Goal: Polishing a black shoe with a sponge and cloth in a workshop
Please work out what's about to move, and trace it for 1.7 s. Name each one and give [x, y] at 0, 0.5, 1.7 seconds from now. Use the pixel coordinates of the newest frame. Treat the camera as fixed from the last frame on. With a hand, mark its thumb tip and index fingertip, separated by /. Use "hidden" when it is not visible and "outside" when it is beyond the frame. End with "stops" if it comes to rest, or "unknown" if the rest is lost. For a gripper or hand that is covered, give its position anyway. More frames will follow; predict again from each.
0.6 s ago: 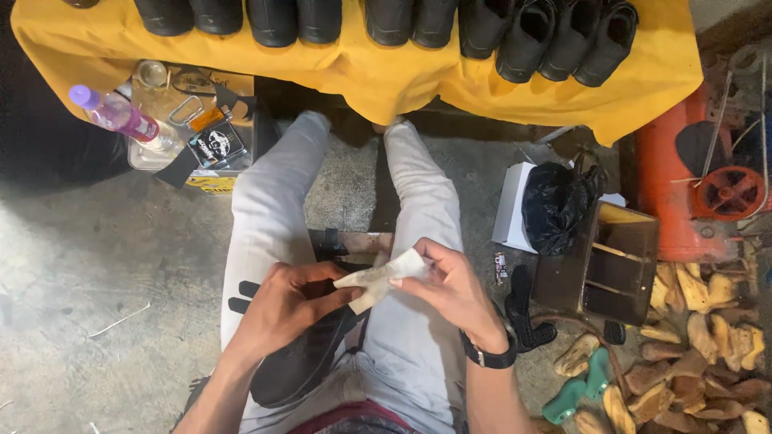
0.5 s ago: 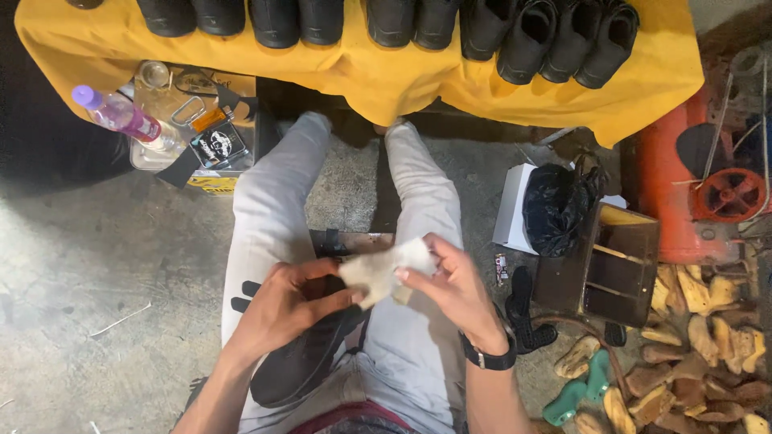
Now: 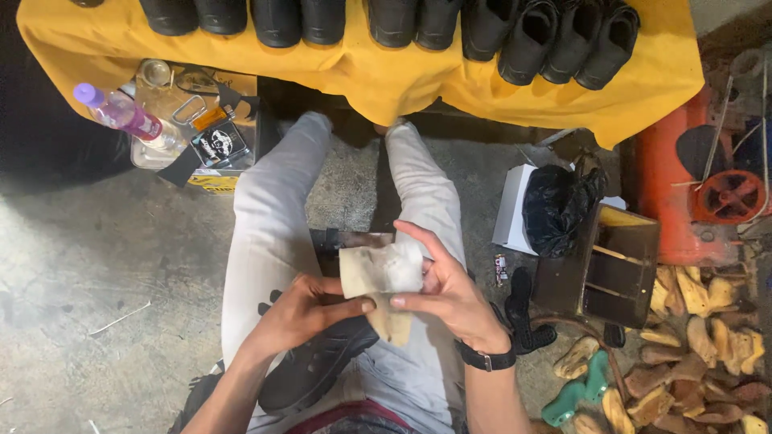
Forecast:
black shoe: [311, 359] [289, 346] [262, 279]
off-white polishing cloth: [381, 283] [370, 274] [408, 246]
left hand: [369, 304]/[380, 304] [341, 294]/[328, 310] [272, 257]/[265, 232]
right hand: [389, 296]/[394, 228] [394, 282]/[389, 249] [426, 246]/[423, 233]

